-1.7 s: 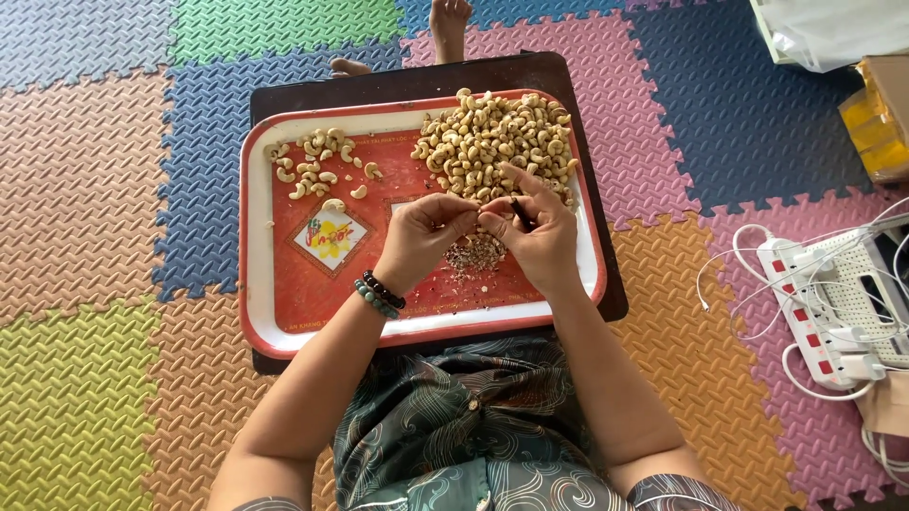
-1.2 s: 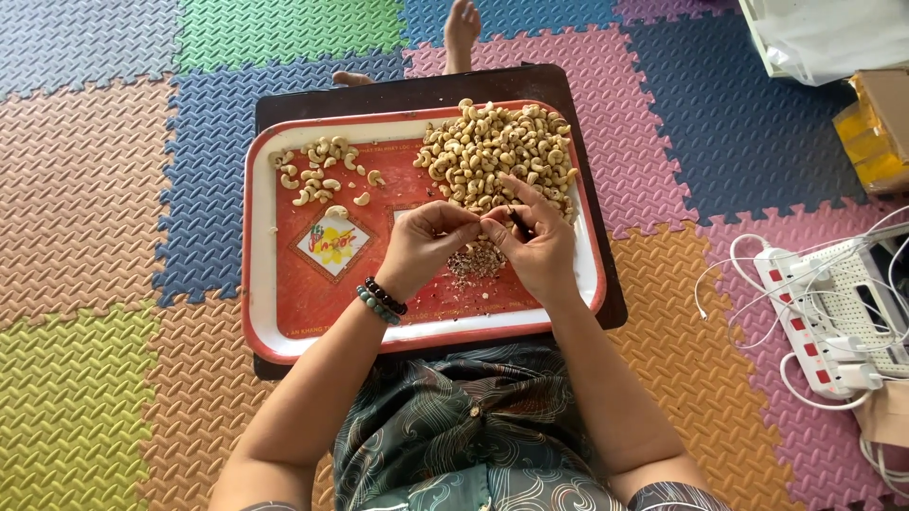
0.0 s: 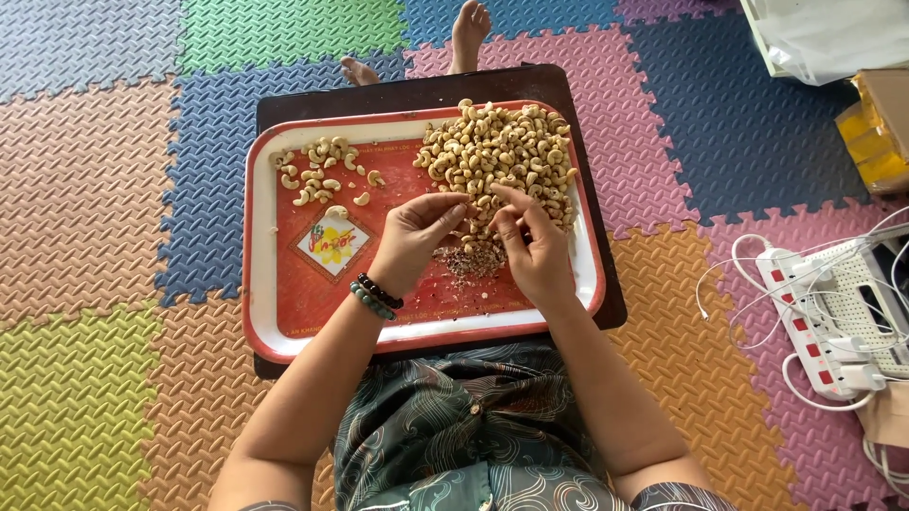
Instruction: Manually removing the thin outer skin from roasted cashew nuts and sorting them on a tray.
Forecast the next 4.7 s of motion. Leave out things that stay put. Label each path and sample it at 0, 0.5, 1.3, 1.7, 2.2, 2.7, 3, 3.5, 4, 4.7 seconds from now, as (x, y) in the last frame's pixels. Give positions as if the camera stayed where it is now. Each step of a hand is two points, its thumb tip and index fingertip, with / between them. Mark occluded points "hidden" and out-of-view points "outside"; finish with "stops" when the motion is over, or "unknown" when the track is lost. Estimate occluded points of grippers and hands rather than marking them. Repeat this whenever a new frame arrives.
small black-handled knife: (524, 231) (510, 242) (509, 244) (508, 245) (512, 248) stops
left hand: (458, 209)/(462, 197) (463, 216)/(465, 205) (470, 217)/(466, 210) (468, 217)/(465, 210) (470, 220)/(467, 211) (471, 225)/(467, 214) (475, 224)/(469, 214) (474, 225)/(469, 216) (470, 221)/(468, 206) (473, 227)/(466, 202)
right hand: (499, 216)/(494, 190) (480, 226)/(475, 208) (479, 226)/(472, 214) (482, 224)/(472, 215) (481, 229)/(474, 214) (481, 230)/(475, 212) (481, 231)/(477, 217) (479, 226)/(476, 217) (484, 230)/(481, 207) (482, 229)/(473, 217)

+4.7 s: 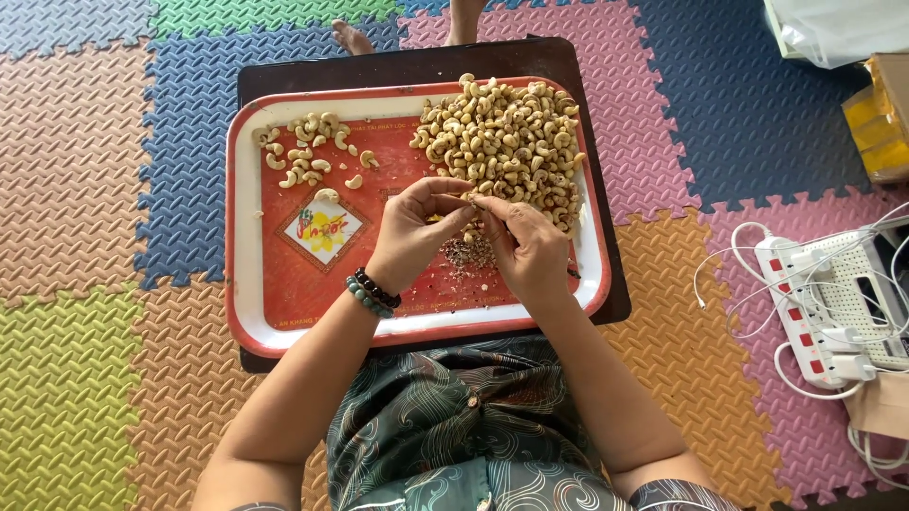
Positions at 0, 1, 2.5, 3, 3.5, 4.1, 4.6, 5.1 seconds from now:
small black-handled knife: (513, 238) (516, 235) (511, 235) (512, 234) (534, 226) (522, 238) (519, 225) (526, 223)
left hand: (474, 210)/(467, 184) (468, 203)/(466, 190) (468, 205)/(469, 194) (466, 206)/(470, 196) (457, 197)/(458, 190) (431, 182)/(429, 166) (472, 209)/(474, 205) (468, 209)/(473, 206)
right hand: (483, 213)/(474, 201) (485, 212)/(477, 195) (481, 214)/(475, 202) (482, 212)/(474, 202) (503, 207)/(496, 182) (496, 240)/(490, 203) (488, 223)/(496, 186) (487, 219)/(498, 182)

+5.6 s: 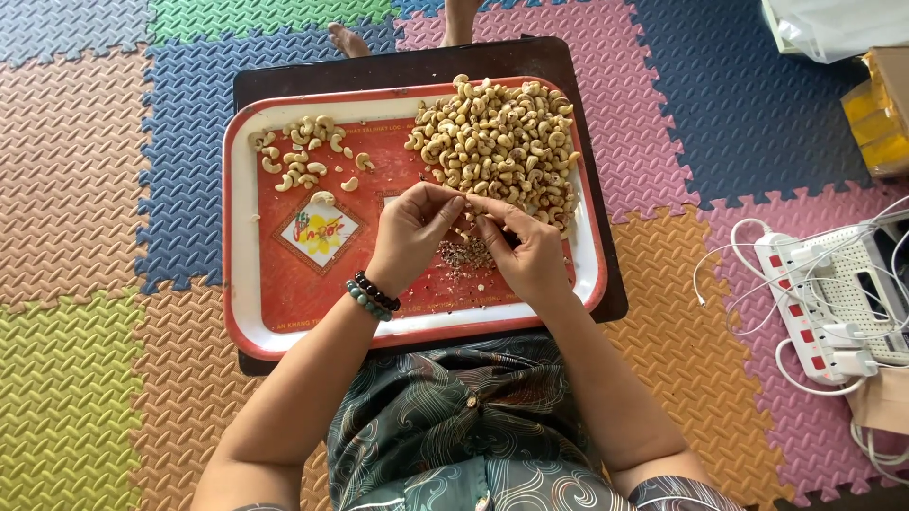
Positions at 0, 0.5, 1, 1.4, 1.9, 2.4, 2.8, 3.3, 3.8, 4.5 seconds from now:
left hand: (456, 200)/(459, 197) (455, 203)/(457, 198) (454, 202)/(457, 199) (456, 202)/(458, 200) (466, 216)/(461, 200) stops

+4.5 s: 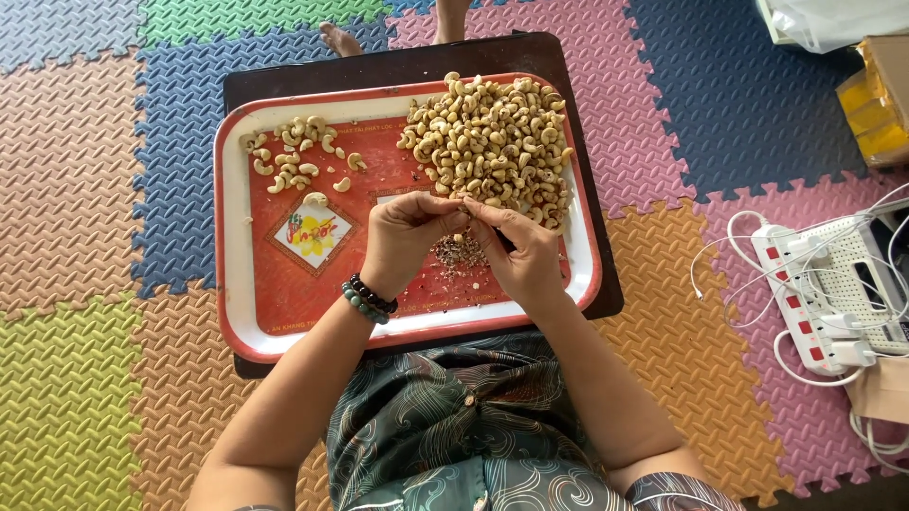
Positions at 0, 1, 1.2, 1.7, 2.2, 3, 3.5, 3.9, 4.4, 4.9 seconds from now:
right hand: (468, 221)/(462, 203) (474, 219)/(469, 195) (475, 218)/(469, 195) (474, 216)/(467, 197) (474, 215)/(468, 198) (467, 219)/(464, 206) (472, 218)/(468, 205) (487, 214)/(479, 188) (478, 215)/(471, 198) (497, 210)/(488, 191)

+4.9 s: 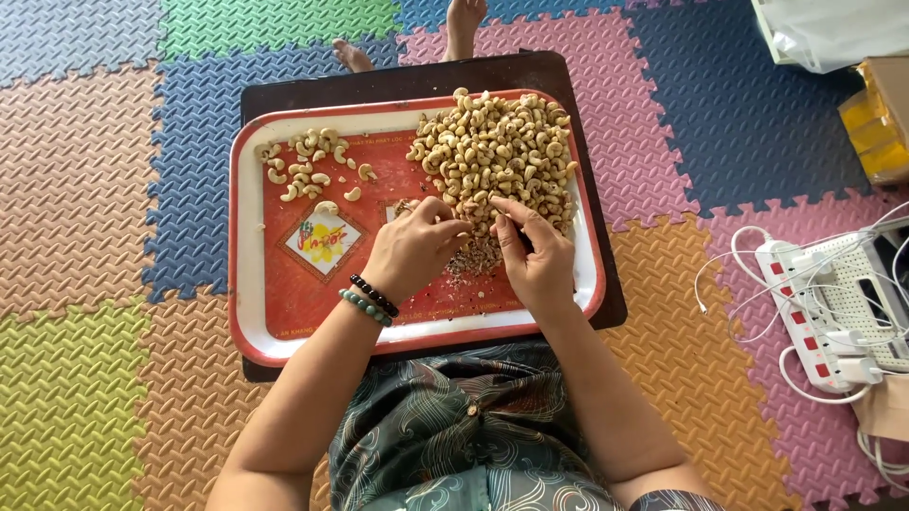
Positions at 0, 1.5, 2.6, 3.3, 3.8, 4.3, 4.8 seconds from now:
small black-handled knife: (524, 240) (509, 248) (508, 245) (570, 277) (505, 245) stops
left hand: (461, 233)/(463, 225) (464, 225)/(471, 208) (462, 220)/(466, 205) (462, 220)/(467, 219) (460, 221)/(464, 207) stops
right hand: (504, 220)/(495, 201) (478, 231)/(475, 209) (477, 230)/(474, 205) (479, 224)/(470, 211) (476, 226)/(469, 203) (486, 220)/(476, 204) (479, 227)/(469, 210)

